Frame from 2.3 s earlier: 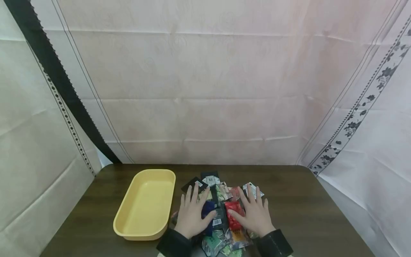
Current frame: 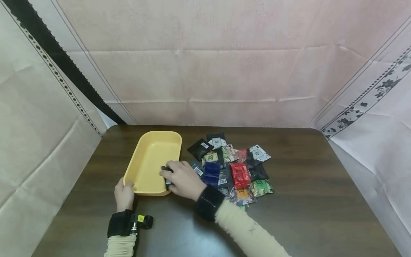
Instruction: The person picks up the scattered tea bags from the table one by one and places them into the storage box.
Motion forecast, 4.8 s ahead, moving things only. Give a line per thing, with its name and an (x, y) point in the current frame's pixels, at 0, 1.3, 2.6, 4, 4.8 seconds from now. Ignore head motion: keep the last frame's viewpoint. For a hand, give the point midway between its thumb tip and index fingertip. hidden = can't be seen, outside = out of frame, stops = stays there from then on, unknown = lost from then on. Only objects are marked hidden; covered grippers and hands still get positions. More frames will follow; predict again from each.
small puffy black tea packet: (167, 178) (142, 177) stops
shiny red tea packet: (240, 175) (235, 171) (159, 164) (166, 173) (166, 173)
right hand: (163, 180) (229, 171) (159, 167) (201, 172) (205, 175)

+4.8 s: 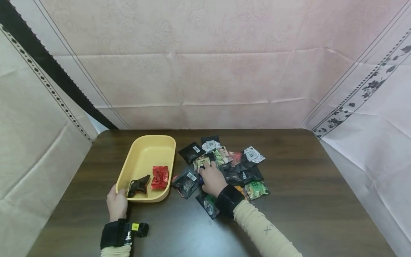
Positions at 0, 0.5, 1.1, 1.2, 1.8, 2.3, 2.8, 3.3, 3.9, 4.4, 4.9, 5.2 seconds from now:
dark blue tea packet: (202, 177) (163, 169) (148, 178) stops
dark gray tea sachet with barcode: (187, 183) (187, 183) (187, 183) (187, 183) (180, 181) (180, 183) (190, 165) (165, 155) (146, 155) stops
black tea sachet with pale yellow label: (204, 162) (204, 162) (204, 162) (204, 162) (204, 162) (204, 162) (204, 162) (204, 162) (204, 162) (204, 162) (197, 158) (196, 159)
right hand: (200, 178) (163, 171) (142, 178) (146, 177) (178, 179) (181, 186) (185, 175) (163, 163) (140, 155) (165, 151) (193, 158) (196, 160)

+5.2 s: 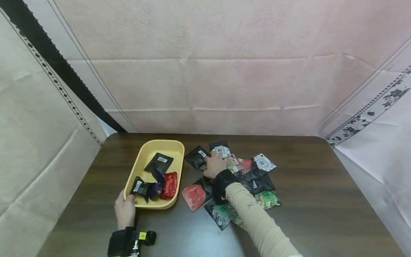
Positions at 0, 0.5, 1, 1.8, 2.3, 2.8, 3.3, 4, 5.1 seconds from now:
black tea sachet with pale yellow label: (205, 166) (191, 163) (174, 159) (161, 168) stops
black tea sachet with barcode: (196, 157) (196, 157) (196, 157) (196, 157) (190, 156) (187, 159) (190, 150) (156, 160) (156, 160)
right hand: (204, 165) (205, 163) (175, 160) (167, 144) (188, 152) (188, 161) (192, 153) (142, 157) (209, 146)

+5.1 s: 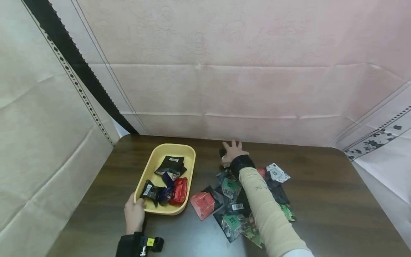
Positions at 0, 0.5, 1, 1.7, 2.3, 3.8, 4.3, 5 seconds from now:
black tea sachet with white label: (224, 156) (223, 155) (223, 158) (187, 150) (179, 162) stops
dark tea sachet with green label: (230, 187) (230, 187) (230, 187) (230, 187) (230, 187) (224, 186) (203, 169) (179, 171)
right hand: (220, 152) (220, 158) (223, 159) (186, 152) (161, 159) (222, 185) (201, 168) (165, 170)

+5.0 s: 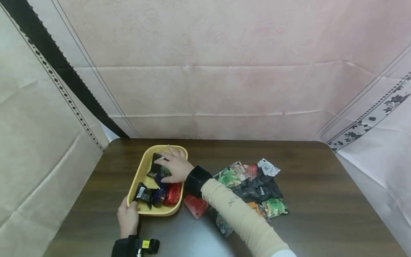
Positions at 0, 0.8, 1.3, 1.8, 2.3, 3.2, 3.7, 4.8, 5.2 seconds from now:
black tea sachet with coral red label: (196, 206) (196, 206) (193, 206) (190, 201) (191, 176) (160, 164) (163, 162) stops
right hand: (157, 171) (192, 188) (190, 209) (187, 202) (189, 176) (155, 165) (171, 175) (222, 204) (222, 203)

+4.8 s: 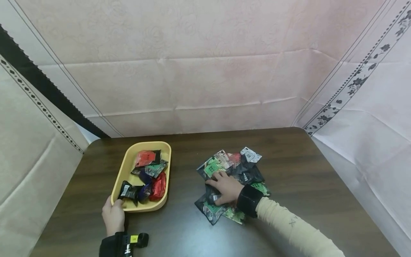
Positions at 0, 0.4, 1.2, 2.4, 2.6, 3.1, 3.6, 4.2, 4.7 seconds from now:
large black tea sachet with barcode: (214, 194) (214, 195) (188, 177) (136, 190) stops
black tea sachet with light green label: (212, 168) (212, 168) (212, 168) (212, 168) (212, 168) (207, 171) (205, 171) (167, 160) (139, 169)
right hand: (208, 193) (208, 192) (184, 174) (167, 168) (189, 166) (204, 171) (204, 173) (165, 160) (131, 164)

